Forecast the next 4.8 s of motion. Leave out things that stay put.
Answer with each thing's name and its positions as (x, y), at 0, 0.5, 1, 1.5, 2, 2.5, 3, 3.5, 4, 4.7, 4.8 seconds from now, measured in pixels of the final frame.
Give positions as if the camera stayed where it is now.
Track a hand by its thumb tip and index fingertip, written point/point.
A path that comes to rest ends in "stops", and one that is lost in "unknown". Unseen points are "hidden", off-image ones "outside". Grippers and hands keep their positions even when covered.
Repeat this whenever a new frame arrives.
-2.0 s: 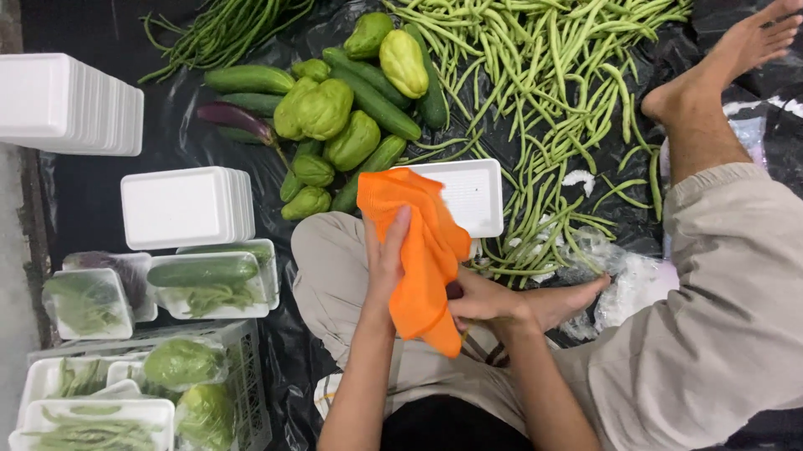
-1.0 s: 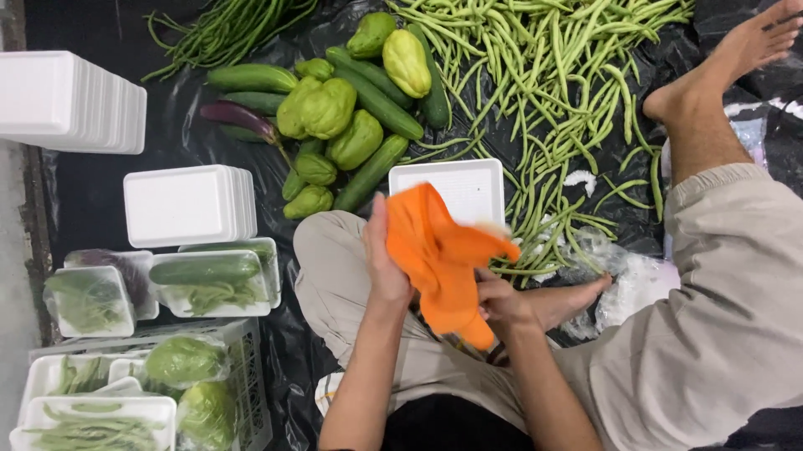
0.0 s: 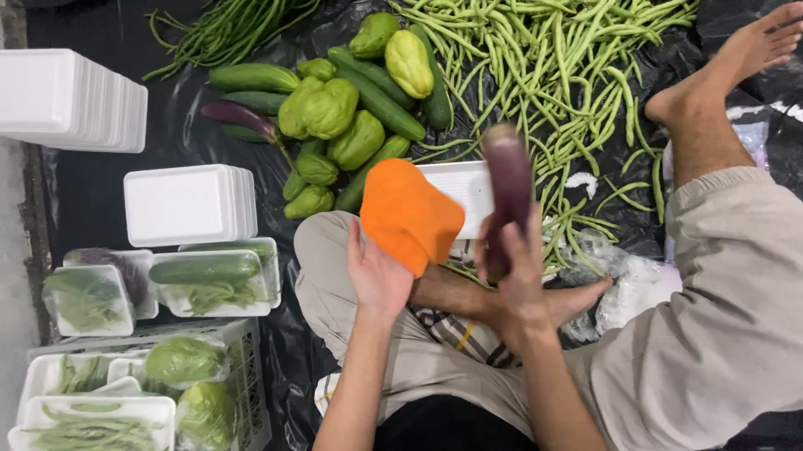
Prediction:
orange cloth: (408, 213) (391, 225) (377, 223) (403, 235) (442, 323) (458, 338) (445, 307) (438, 244) (474, 326) (460, 289) (454, 268)
purple eggplant: (507, 200) (427, 225) (424, 248) (481, 232) (489, 266) (509, 281) (497, 306) (523, 278) (484, 249) (437, 214) (444, 209)
left hand: (354, 224)/(383, 203) (370, 224)/(383, 207) (356, 214)/(371, 202) (409, 229)/(393, 216) (487, 315)/(480, 265) (482, 296)/(489, 292) (451, 238)/(464, 264) (470, 253)/(482, 253) (492, 319)/(490, 296) (418, 237)/(442, 218) (405, 231)/(434, 218)
right hand: (513, 220)/(505, 197) (425, 259)/(431, 207) (421, 281)/(420, 228) (552, 270)/(520, 223) (542, 247)/(502, 237) (565, 218)/(546, 264) (578, 208)/(573, 255) (594, 214)/(556, 253) (568, 227)/(545, 272) (451, 267)/(468, 191) (443, 260)/(459, 192)

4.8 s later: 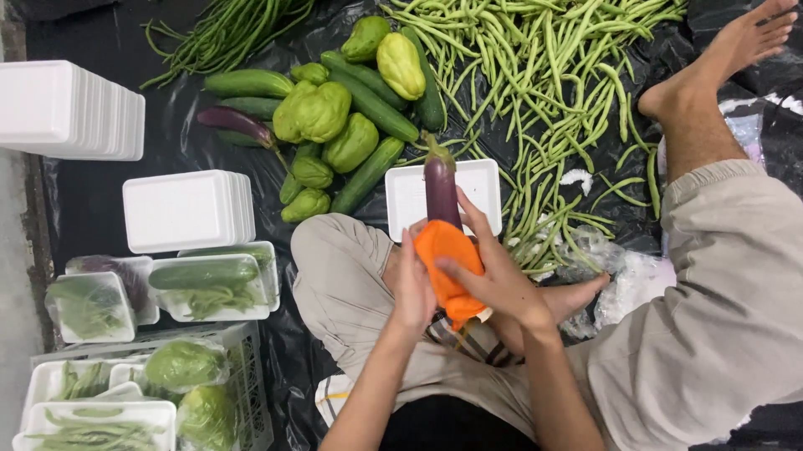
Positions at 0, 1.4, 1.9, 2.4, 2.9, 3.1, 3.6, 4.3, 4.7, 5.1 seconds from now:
orange cloth: (452, 266) (458, 246) (438, 212) (437, 228) (424, 230) (434, 222) (436, 249) (424, 229) (435, 247) (432, 226)
purple eggplant: (442, 207) (406, 216) (402, 199) (399, 187) (411, 203) (419, 209) (399, 218) (403, 222) stops
left hand: (402, 229)/(432, 216) (387, 197)/(416, 188) (389, 194)/(410, 195) (392, 208)/(406, 202) (396, 199)/(406, 195) (404, 200)/(417, 196) (381, 193)/(406, 206) (391, 190)/(412, 204) (390, 196)/(412, 217) (391, 188)/(411, 213)
right hand: (440, 258)/(456, 189) (516, 190)/(492, 199) (385, 200)/(374, 176) (386, 222)/(391, 212) (418, 203)/(416, 185) (433, 188)/(435, 176) (403, 231)/(398, 213) (412, 196)/(417, 187) (413, 221)/(415, 212) (417, 193)/(420, 185)

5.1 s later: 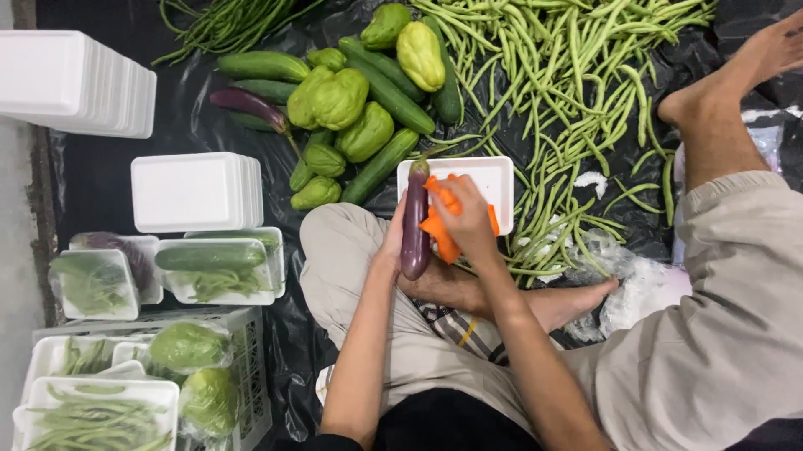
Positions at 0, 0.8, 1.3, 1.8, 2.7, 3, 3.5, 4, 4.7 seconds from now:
orange cloth: (444, 225) (442, 224) (453, 253) (447, 211) (443, 203) (445, 211) (451, 204) (413, 220) (504, 213)
purple eggplant: (415, 223) (415, 227) (419, 221) (421, 216) (417, 218) (416, 189) (419, 216) (384, 194) (465, 227)
left hand: (403, 187)/(422, 213) (407, 189)/(425, 213) (402, 193)/(429, 202) (407, 195)/(423, 192) (400, 199)/(424, 200) (409, 217)/(422, 212) (404, 201)/(419, 194) (393, 220)/(395, 207) (487, 251)/(463, 218)
right hand: (430, 193)/(434, 184) (426, 200)/(428, 189) (426, 240)/(429, 237) (425, 200)/(427, 188) (436, 188)/(438, 168) (408, 226)/(394, 216) (468, 189)/(457, 171) (396, 248)/(398, 240) (525, 211)/(505, 204)

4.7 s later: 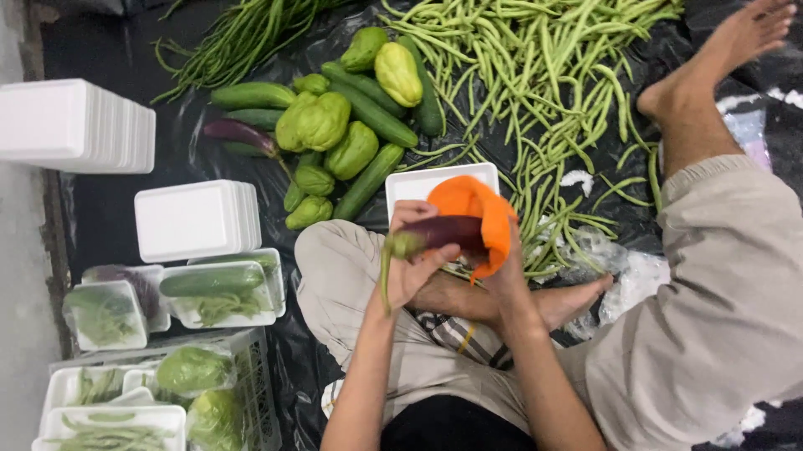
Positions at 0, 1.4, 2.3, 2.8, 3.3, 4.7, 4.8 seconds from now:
orange cloth: (481, 215) (427, 216) (429, 197) (405, 205) (399, 230) (413, 223) (403, 239)
purple eggplant: (442, 232) (409, 221) (405, 236) (404, 233) (398, 215) (406, 246) (408, 252)
left hand: (462, 254)/(437, 223) (393, 216)/(415, 227) (394, 209)/(417, 226) (387, 211)/(420, 223) (378, 210)/(411, 225) (394, 210)/(417, 223) (393, 207)/(416, 219)
right hand: (501, 212)/(482, 207) (410, 251)/(404, 228) (399, 217)/(396, 197) (392, 223)/(395, 192) (391, 250)/(390, 212) (401, 240)/(403, 210) (401, 255)/(393, 225)

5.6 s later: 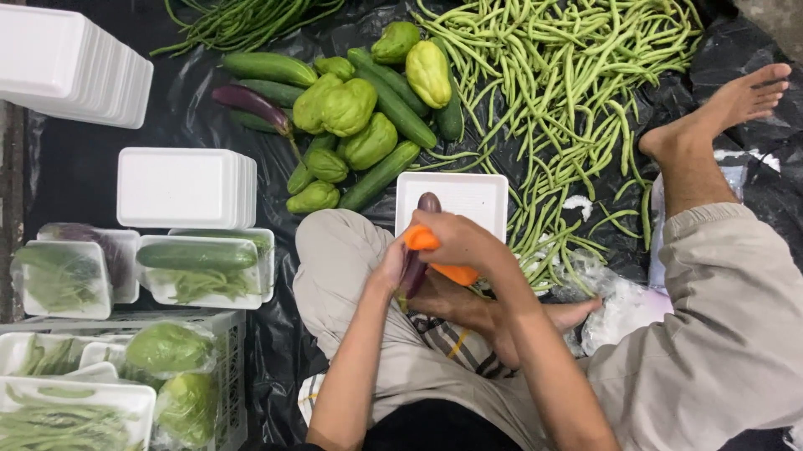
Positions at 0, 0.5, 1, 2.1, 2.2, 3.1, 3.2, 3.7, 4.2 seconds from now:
orange cloth: (430, 246) (430, 240) (433, 223) (438, 234) (437, 224) (451, 223) (446, 234) (450, 226) (461, 213)
purple eggplant: (417, 257) (413, 252) (419, 244) (417, 239) (417, 239) (426, 235) (425, 236) (426, 237) (431, 244)
left hand: (411, 222)/(426, 226) (409, 217)/(431, 222) (411, 215)/(438, 228) (409, 214)/(432, 228) (405, 212)/(432, 225) (416, 206)/(436, 232) (415, 209)/(438, 227) (418, 203)/(436, 238) (430, 212)/(440, 226)
right hand: (423, 253)/(413, 223) (419, 247)/(417, 216) (422, 230)/(425, 199) (427, 240)/(424, 210) (429, 228)/(426, 201) (443, 228)/(441, 201) (438, 240)/(431, 210) (439, 232)/(437, 208) (453, 212)/(449, 188)

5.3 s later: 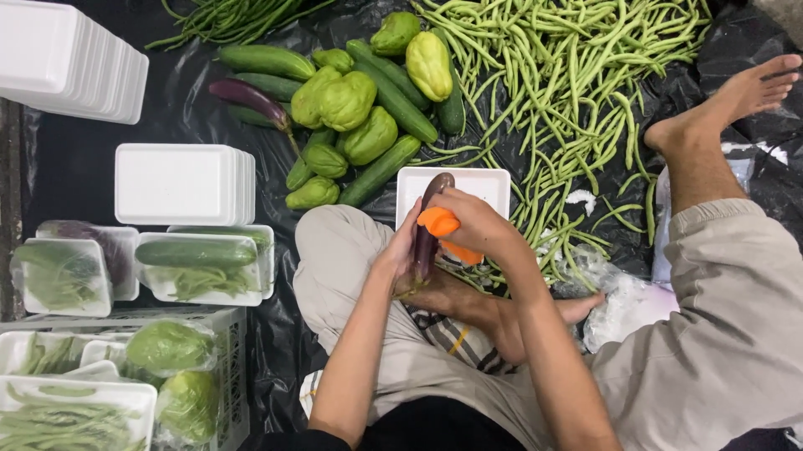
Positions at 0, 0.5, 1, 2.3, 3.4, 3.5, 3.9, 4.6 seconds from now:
orange cloth: (443, 227) (458, 202) (459, 204) (448, 213) (464, 192) (448, 191) (445, 200) (470, 213)
purple eggplant: (425, 236) (431, 231) (430, 230) (427, 235) (434, 234) (429, 235) (432, 254) (435, 243)
left hand: (422, 200)/(443, 214) (420, 198)/(446, 231) (420, 202)/(442, 223) (421, 200)/(442, 231) (428, 200)/(441, 194) (423, 199)/(432, 193) (425, 202)/(432, 191) (436, 206)/(451, 210)
right hand: (444, 230)/(428, 206) (453, 205)/(451, 184) (450, 210)/(450, 186) (441, 216)/(440, 194) (453, 198)/(451, 172) (438, 213)/(438, 175) (421, 209)/(432, 165) (466, 181)/(479, 191)

